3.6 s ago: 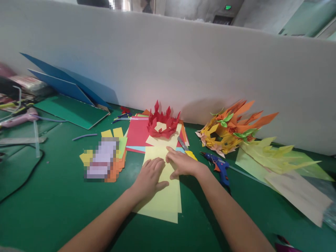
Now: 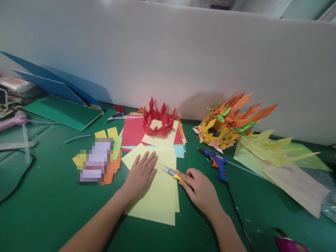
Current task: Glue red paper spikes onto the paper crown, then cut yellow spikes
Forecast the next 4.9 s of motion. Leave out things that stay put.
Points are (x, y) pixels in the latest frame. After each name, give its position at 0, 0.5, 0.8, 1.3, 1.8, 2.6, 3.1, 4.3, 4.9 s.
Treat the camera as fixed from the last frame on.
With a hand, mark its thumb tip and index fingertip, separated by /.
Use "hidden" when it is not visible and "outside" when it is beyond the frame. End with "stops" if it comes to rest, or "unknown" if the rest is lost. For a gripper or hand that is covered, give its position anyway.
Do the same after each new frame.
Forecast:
yellow utility knife: (179, 178) (178, 182) (179, 181) (178, 182) (178, 182) (178, 180) (177, 180) (175, 176) (173, 175)
left hand: (155, 169)/(159, 158) (153, 165)/(155, 155) (153, 166)/(152, 153) (161, 177)/(151, 153) (160, 174)/(152, 155) (161, 176)/(154, 156) (161, 176)/(154, 155) (161, 177)/(153, 154) (160, 177)/(151, 152)
right hand: (182, 179)/(176, 171) (181, 182)/(174, 174) (181, 183)/(175, 174) (180, 183)/(174, 175) (179, 183)/(174, 174) (181, 181)/(175, 173) (177, 181)/(171, 172) (176, 178)/(171, 169) (171, 175)/(167, 168)

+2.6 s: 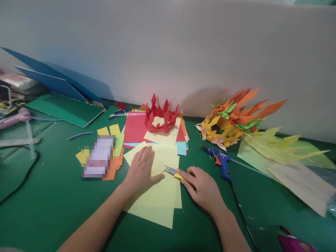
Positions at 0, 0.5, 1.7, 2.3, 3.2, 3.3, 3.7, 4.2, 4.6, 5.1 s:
yellow utility knife: (180, 177) (179, 177) (177, 173) (174, 172) (170, 166) (170, 165) (166, 159) (163, 154) (160, 151) (160, 150)
right hand: (183, 178)/(177, 170) (179, 177)/(173, 169) (178, 174)/(173, 166) (173, 172)/(169, 165) (170, 167)/(165, 160) (169, 166)/(165, 158) (166, 161)/(162, 154) (161, 155)/(158, 148) (158, 152)/(155, 145) (157, 151)/(154, 144)

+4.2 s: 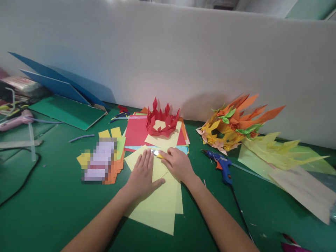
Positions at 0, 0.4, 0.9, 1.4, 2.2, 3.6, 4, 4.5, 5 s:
yellow utility knife: (164, 157) (162, 154) (161, 153) (175, 152) (185, 153) stops
small folded yellow paper: (146, 166) (146, 166) (146, 166) (146, 166) (145, 166) (159, 192) (159, 195) (159, 195) hidden
pale yellow paper sheet: (155, 196) (155, 196) (155, 196) (155, 196) (155, 196) (181, 153) (180, 151) (145, 175) (150, 187)
pale yellow paper sheet: (167, 180) (167, 180) (167, 180) (167, 180) (167, 180) (180, 176) (178, 171) (153, 197) (166, 188)
right hand: (162, 158)/(159, 152) (159, 156)/(157, 149) (158, 155)/(156, 147) (175, 155)/(173, 147) (175, 165)/(177, 151) (195, 155)/(201, 147) (194, 160)/(200, 142) (164, 188)/(146, 189) (174, 183)/(163, 189)

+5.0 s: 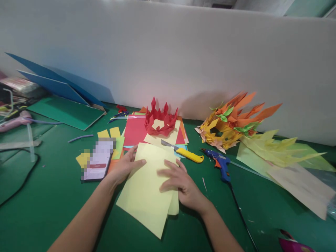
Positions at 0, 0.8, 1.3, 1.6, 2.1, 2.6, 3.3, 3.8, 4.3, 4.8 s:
pale yellow paper sheet: (149, 186) (153, 185) (161, 185) (159, 184) (160, 177) (161, 177) (159, 170) (164, 164) (169, 168) (169, 170)
pale yellow paper sheet: (165, 186) (153, 182) stops
left hand: (147, 158)/(143, 146) (147, 162)/(145, 144) (147, 158)/(148, 159) (144, 155)/(146, 153) (149, 161)/(154, 162) (145, 156)/(148, 156) (150, 159)/(153, 160) (154, 160)/(152, 161) (161, 167)/(155, 163) (161, 167)/(157, 163)
right hand: (172, 182)/(161, 188) (178, 164)/(178, 163) (179, 168)/(171, 159) (174, 178)/(164, 179) (172, 170)/(171, 171) (170, 181)/(170, 181) (169, 171)/(170, 171) (178, 162)/(191, 146) (167, 171)/(171, 158) (167, 170)/(174, 156)

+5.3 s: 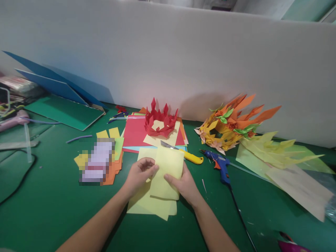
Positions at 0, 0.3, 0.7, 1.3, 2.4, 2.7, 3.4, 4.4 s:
pale yellow paper sheet: (167, 173) (166, 174) (167, 181) (168, 181) (157, 175) (156, 175) stops
left hand: (161, 166)/(155, 166) (161, 167)/(154, 166) (162, 170)/(159, 166) (163, 172)/(160, 170) (149, 162)/(152, 164) stops
right hand: (165, 175)/(171, 159) (163, 176)/(169, 160) (170, 167)/(174, 156) (172, 165)/(179, 155) (159, 177)/(153, 174) (158, 177)/(152, 173) (163, 172)/(158, 164) (170, 176)/(163, 165)

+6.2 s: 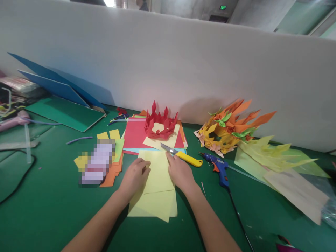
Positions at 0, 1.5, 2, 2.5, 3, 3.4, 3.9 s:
yellow utility knife: (183, 155) (179, 174) stops
pale yellow paper sheet: (157, 175) (138, 162) (143, 162) (141, 170) stops
left hand: (147, 167)/(151, 166) (126, 159)/(129, 147) (130, 160)/(132, 149) (139, 159)/(146, 157) (148, 160)/(150, 153) (152, 165)/(152, 155) (153, 166)/(151, 154)
right hand: (172, 164)/(166, 154) (187, 176)/(175, 172) (184, 175)/(173, 170) (182, 177)/(173, 172) stops

